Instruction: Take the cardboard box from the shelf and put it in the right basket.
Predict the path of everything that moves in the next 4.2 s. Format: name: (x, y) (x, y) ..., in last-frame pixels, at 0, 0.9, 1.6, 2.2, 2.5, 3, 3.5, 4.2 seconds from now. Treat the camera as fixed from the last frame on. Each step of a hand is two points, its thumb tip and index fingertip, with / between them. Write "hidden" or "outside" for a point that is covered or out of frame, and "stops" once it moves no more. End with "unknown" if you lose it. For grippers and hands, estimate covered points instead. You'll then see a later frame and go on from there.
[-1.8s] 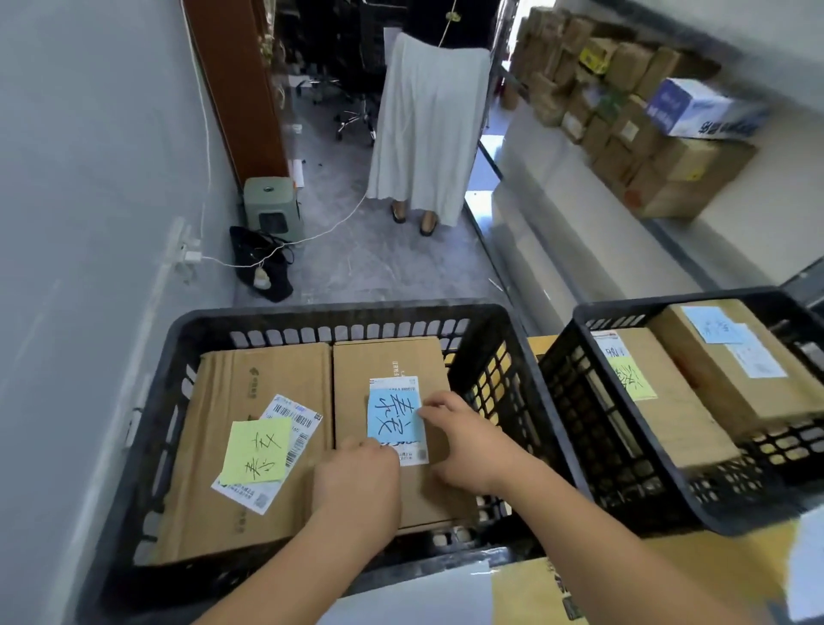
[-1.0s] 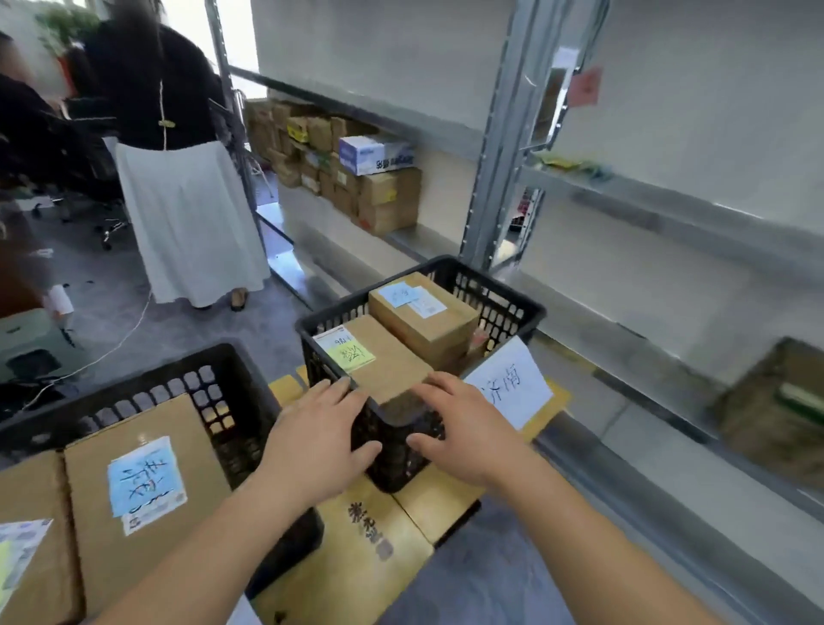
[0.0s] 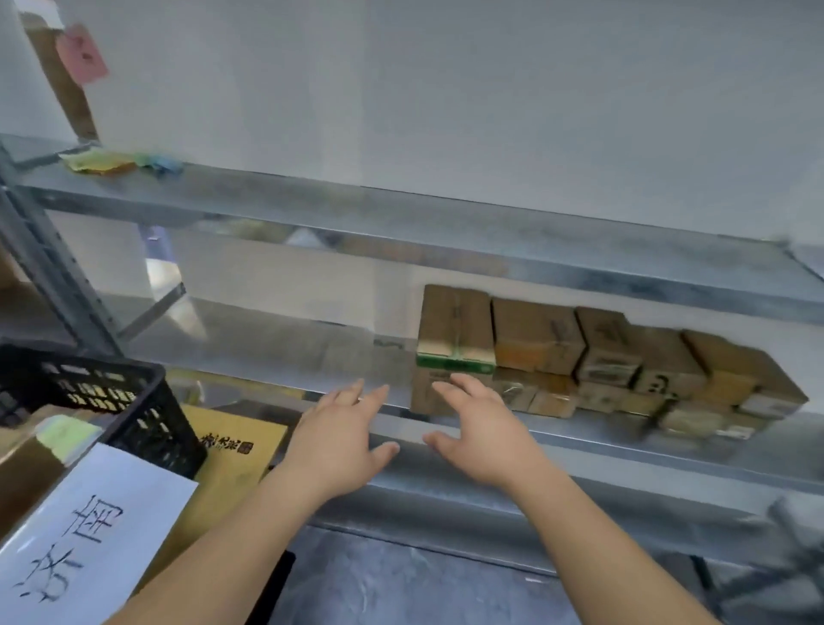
cardboard box with green tape and blue note: (455, 345) (449, 369) (403, 439) (358, 467) (319, 476) (271, 597) (128, 618) outside
left hand: (400, 440)/(386, 377) (447, 336)/(442, 334) (423, 393)/(380, 347) (341, 408)/(339, 436) (336, 531)/(242, 436) outside outside outside
right hand: (424, 430)/(435, 377) (461, 334)/(471, 335) (442, 422)/(449, 357) (412, 385)/(417, 402) (383, 501)/(381, 369) outside/(260, 525) outside outside

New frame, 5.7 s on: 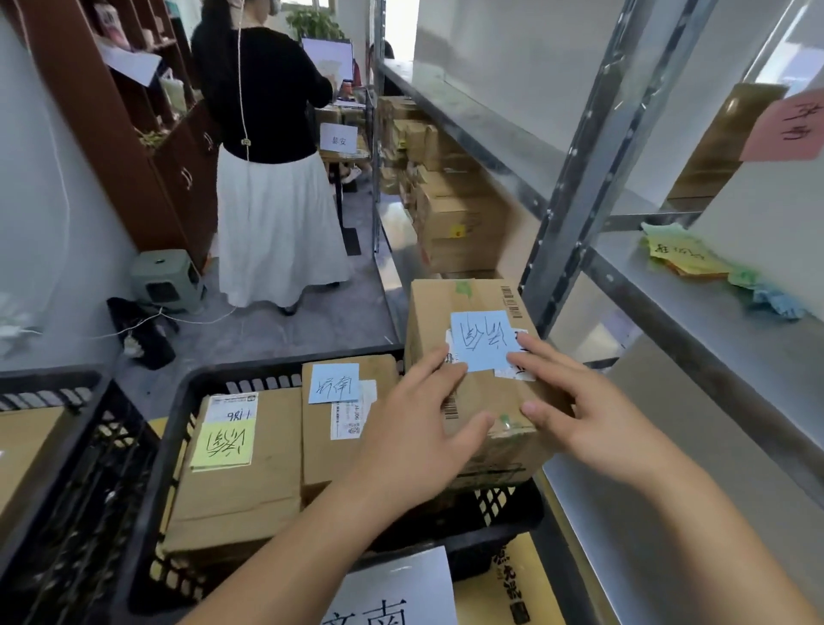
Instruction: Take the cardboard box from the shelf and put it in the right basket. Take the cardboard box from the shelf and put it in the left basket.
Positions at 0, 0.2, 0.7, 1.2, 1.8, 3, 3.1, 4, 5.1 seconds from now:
cardboard box with green tape and blue note: (479, 376) (489, 373) (446, 376) (437, 385) (428, 412) (435, 377) stops
left hand: (491, 409)/(465, 353) (489, 404)/(463, 350) (439, 401)/(414, 355) (459, 423)/(445, 379) (455, 447)/(421, 377) outside outside unknown
right hand: (518, 403)/(505, 354) (518, 395)/(502, 348) (470, 394)/(458, 351) (482, 414)/(469, 372) (474, 439)/(466, 378) outside outside unknown

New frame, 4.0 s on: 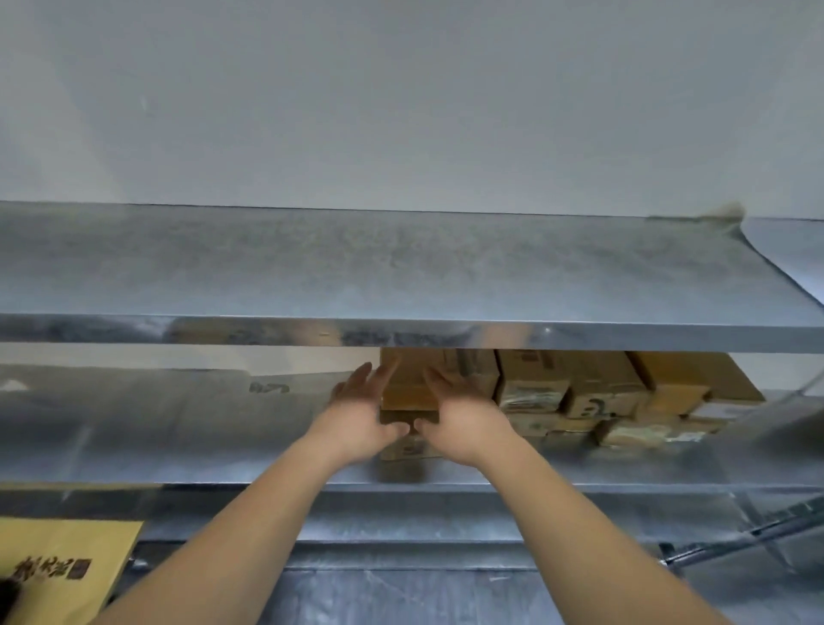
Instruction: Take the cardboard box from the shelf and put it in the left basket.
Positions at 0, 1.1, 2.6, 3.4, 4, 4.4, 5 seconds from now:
small cardboard box with pale blue note: (412, 380) (324, 526) hidden hidden hidden hidden hidden
left hand: (410, 425)/(393, 355) (318, 514)/(286, 477) unknown
right hand: (414, 418)/(426, 364) (330, 510)/(325, 456) unknown

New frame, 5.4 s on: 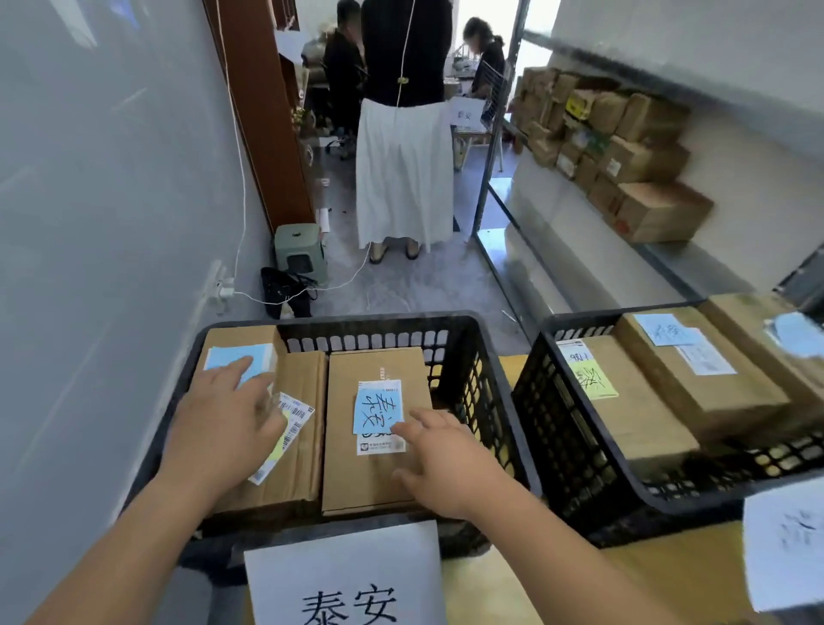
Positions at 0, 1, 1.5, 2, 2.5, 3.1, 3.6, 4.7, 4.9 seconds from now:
left hand: (278, 408)/(268, 386) outside outside outside outside outside outside outside outside
right hand: (397, 466)/(394, 416) outside outside unknown

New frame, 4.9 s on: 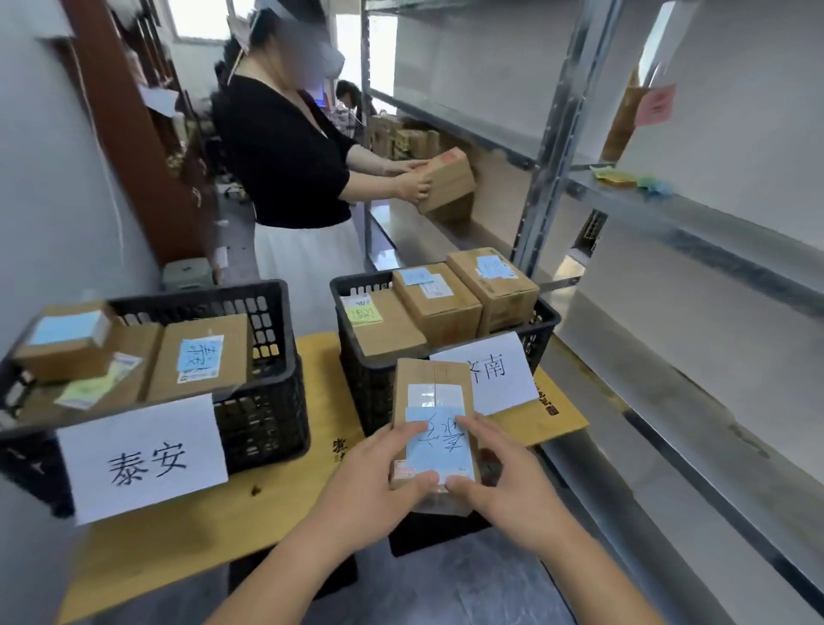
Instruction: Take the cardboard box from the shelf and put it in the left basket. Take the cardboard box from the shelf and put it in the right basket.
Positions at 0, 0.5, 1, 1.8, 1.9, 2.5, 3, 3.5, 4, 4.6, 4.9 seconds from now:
narrow taped cardboard box with blue note on white label: (435, 432) (337, 381) (249, 354) (142, 332) (140, 332) (140, 331) (128, 331) (120, 334) stops
left hand: (436, 471)/(427, 419) (333, 403)/(320, 362) (257, 356)/(233, 325) (113, 332)/(103, 307) (110, 332)/(100, 308) (95, 320)/(89, 300) (98, 315)/(91, 296) (248, 335)/(250, 303) (475, 393)/(480, 355) (722, 451)/(740, 417) outside
right hand: (445, 476)/(454, 417) (351, 408)/(352, 360) (266, 358)/(265, 318) (125, 335)/(135, 301) (118, 336)/(129, 303) (108, 336)/(130, 307) (131, 324)/(149, 295) (277, 333)/(292, 301) (494, 400)/(513, 367) (745, 467)/(785, 452) outside

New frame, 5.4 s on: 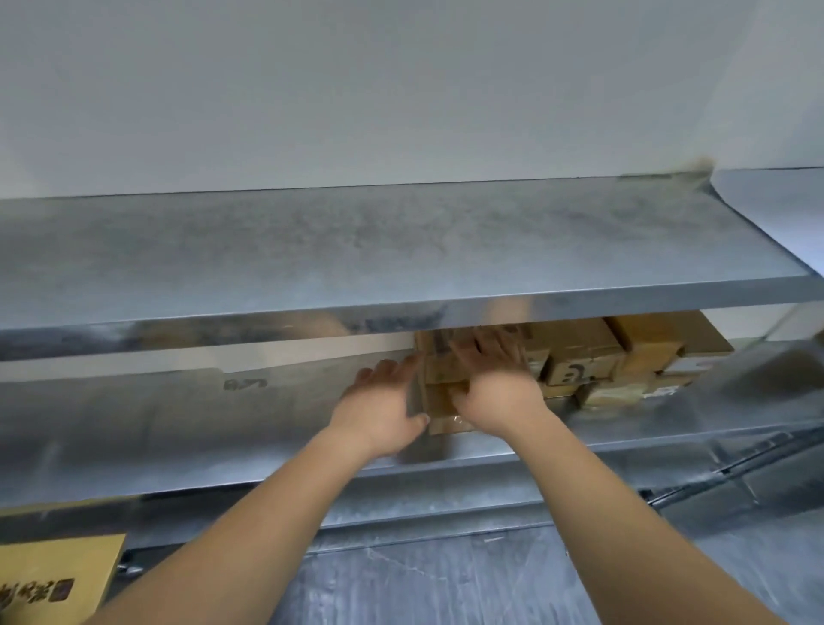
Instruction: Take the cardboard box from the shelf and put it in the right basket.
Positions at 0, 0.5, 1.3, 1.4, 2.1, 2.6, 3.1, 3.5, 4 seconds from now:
small cardboard box with yellow note: (444, 356) (430, 370) (336, 435) (301, 445) outside hidden hidden hidden hidden
left hand: (428, 416)/(418, 347) (432, 359)/(438, 371) (334, 457)/(294, 399) (299, 478)/(262, 439) outside unknown
right hand: (454, 393)/(452, 340) (449, 354)/(448, 371) (344, 439)/(334, 383) (303, 451)/(309, 425) outside unknown

